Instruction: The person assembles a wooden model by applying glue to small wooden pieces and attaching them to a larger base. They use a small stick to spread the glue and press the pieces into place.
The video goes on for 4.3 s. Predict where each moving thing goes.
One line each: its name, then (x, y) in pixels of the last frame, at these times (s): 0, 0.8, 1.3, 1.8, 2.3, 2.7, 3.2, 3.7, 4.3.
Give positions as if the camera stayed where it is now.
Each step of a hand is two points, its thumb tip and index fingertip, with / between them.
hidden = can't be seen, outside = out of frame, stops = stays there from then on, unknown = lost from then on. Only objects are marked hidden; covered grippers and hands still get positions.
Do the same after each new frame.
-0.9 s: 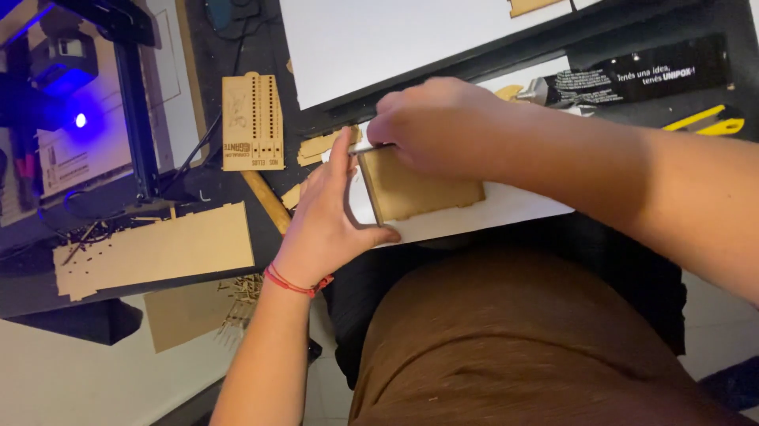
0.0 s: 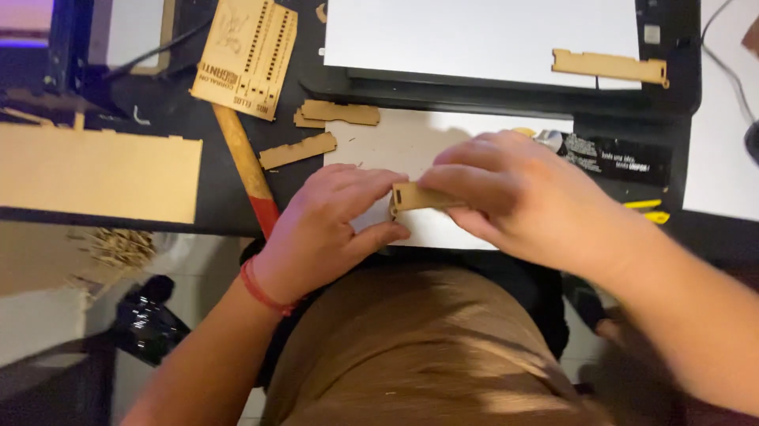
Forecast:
partly assembled wooden box: (429, 199) (394, 201) (379, 210) (424, 204) (446, 203) (475, 213) (514, 217) (527, 210) (529, 204)
left hand: (407, 233)/(404, 180) (403, 216)/(405, 196) (405, 215)/(407, 198) (407, 208)/(402, 198) (400, 216)/(407, 197) (414, 230)/(419, 195) (539, 247)/(516, 178) (537, 215)/(519, 187) (530, 212)/(514, 183)
right hand: (434, 206)/(423, 182) (388, 145)/(446, 197) (347, 189)/(413, 235) (527, 254)/(483, 227) (383, 183)/(441, 220) (568, 251)/(564, 170) (530, 237)/(530, 193) (541, 229)/(527, 195) (542, 229)/(536, 185)

